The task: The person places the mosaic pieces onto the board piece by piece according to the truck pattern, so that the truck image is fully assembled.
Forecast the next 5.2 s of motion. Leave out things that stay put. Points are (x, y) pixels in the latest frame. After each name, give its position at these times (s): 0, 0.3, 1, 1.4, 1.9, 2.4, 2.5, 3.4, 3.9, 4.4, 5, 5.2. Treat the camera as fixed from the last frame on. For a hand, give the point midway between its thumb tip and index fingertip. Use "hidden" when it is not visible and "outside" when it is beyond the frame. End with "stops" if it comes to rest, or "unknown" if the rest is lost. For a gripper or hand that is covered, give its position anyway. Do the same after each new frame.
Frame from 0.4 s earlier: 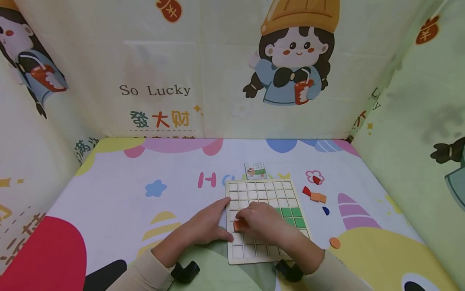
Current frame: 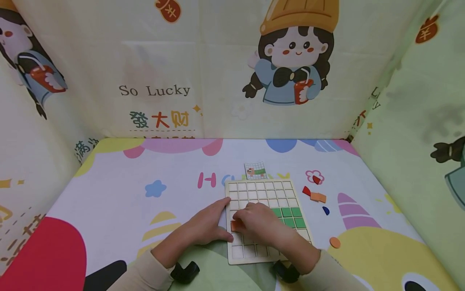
orange square tile: (322, 198) (322, 198) (322, 198) (322, 198) hidden hidden hidden (321, 198) (321, 199) (320, 200) (316, 201) (311, 201)
right hand: (234, 226) (234, 225) (240, 221) (261, 207) (288, 199) (308, 203) (310, 204) (323, 202) (324, 202) (323, 205) (317, 205) (311, 206)

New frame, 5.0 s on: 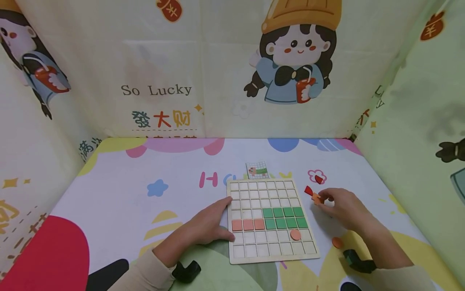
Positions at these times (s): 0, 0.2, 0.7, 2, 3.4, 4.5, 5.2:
orange square tile: (318, 200) (313, 201) (300, 202) (261, 213) stops
right hand: (319, 205) (313, 206) (299, 206) (260, 217) (256, 215) (307, 200) (318, 201)

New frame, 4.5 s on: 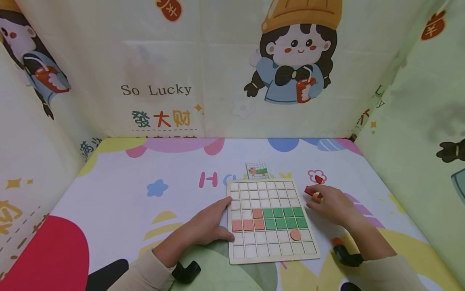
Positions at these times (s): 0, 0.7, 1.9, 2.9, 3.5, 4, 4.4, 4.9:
orange square tile: (316, 198) (317, 197) (310, 200) (281, 194) (267, 196) (259, 202) stops
right hand: (308, 200) (318, 201) (311, 204) (281, 198) (266, 201) (259, 205) (255, 205) (254, 205)

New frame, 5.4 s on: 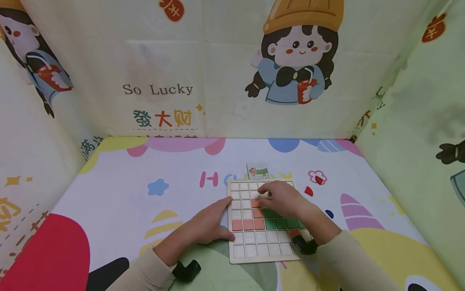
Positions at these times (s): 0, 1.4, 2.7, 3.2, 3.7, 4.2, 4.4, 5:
red quarter-circle tile: (309, 191) (309, 190) (308, 192) (306, 194) (306, 194) (305, 192) (300, 192) (274, 196)
right hand: (258, 199) (308, 193) (306, 195) (309, 196) (308, 197) (307, 194) (302, 193) (275, 197)

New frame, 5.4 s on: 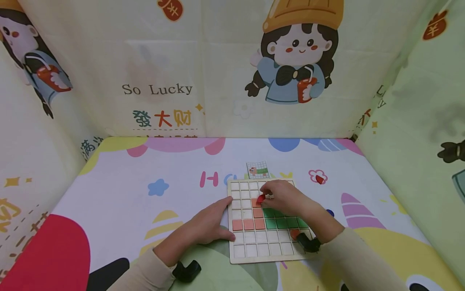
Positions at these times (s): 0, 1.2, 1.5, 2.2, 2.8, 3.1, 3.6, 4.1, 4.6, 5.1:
red quarter-circle tile: (261, 199) (246, 203) stops
right hand: (261, 200) (246, 203) (246, 203) (246, 201) (282, 182) (303, 181) (319, 181) (321, 181) (319, 182) (318, 184)

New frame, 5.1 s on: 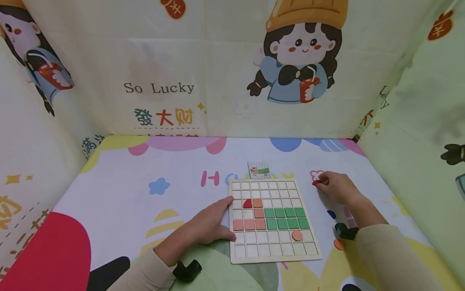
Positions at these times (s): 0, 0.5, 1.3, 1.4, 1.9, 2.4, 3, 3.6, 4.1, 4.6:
red quarter-circle tile: (317, 182) (313, 183) (285, 190) (281, 192) (261, 199) (249, 204) (242, 211) (239, 214) stops
right hand: (320, 185) (316, 185) (287, 193) (282, 194) (263, 202) (250, 207) (243, 213) (238, 215) (238, 215) (241, 214)

